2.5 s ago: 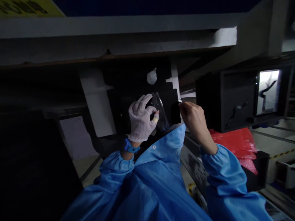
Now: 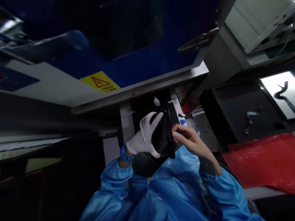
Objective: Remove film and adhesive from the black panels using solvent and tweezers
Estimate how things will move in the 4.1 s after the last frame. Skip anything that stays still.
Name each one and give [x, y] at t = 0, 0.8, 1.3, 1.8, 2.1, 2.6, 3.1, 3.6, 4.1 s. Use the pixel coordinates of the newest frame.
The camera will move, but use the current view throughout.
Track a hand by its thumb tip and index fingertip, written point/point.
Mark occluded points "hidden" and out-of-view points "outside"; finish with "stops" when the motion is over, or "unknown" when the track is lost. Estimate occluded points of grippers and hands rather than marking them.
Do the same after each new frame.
black plastic panel: [164, 135] [143, 194] [156, 176] [159, 197] [160, 199] [160, 200] [162, 201] [162, 200] [158, 203]
right hand: [172, 132]/[175, 139] [153, 187]/[155, 183] [159, 173]/[159, 173] [169, 185]/[166, 190] [170, 189]/[168, 194] [169, 189]/[171, 194] [170, 193]/[171, 195] [170, 193]/[171, 197] [153, 205]/[160, 200]

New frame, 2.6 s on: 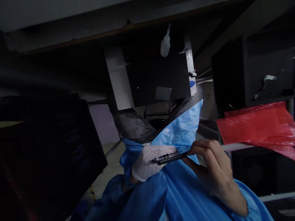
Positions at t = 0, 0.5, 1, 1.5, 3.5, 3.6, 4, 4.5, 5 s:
black plastic panel: [173, 157] [173, 158] [174, 157] [171, 159] [141, 102] [141, 94] [149, 92] [155, 82] [155, 83]
right hand: [185, 148]/[187, 152] [185, 151]/[186, 152] [185, 151]/[186, 154] [168, 161]/[176, 157] [147, 127]/[128, 102] [153, 110]/[134, 92] [156, 96]/[143, 92] [170, 79]/[162, 80] [167, 75]/[169, 79]

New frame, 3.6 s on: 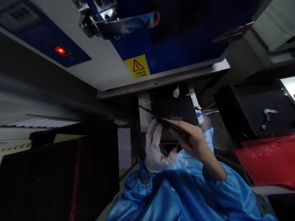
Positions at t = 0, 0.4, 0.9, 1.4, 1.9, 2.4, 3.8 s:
black plastic panel: [164, 122] [168, 121] [171, 116] [171, 117] [171, 117] [174, 116] [176, 119]
left hand: [175, 146]/[164, 124] [166, 118]/[166, 114] [173, 116]/[172, 115] [166, 114]/[168, 115] [168, 114]/[171, 116] [173, 113]/[172, 113] [173, 119]/[174, 118]
right hand: [170, 130]/[162, 121] [172, 123]/[164, 121] [178, 116]/[174, 115] [177, 114]/[178, 114] [177, 115]/[177, 115] [174, 113]/[178, 113] [178, 116]/[177, 118]

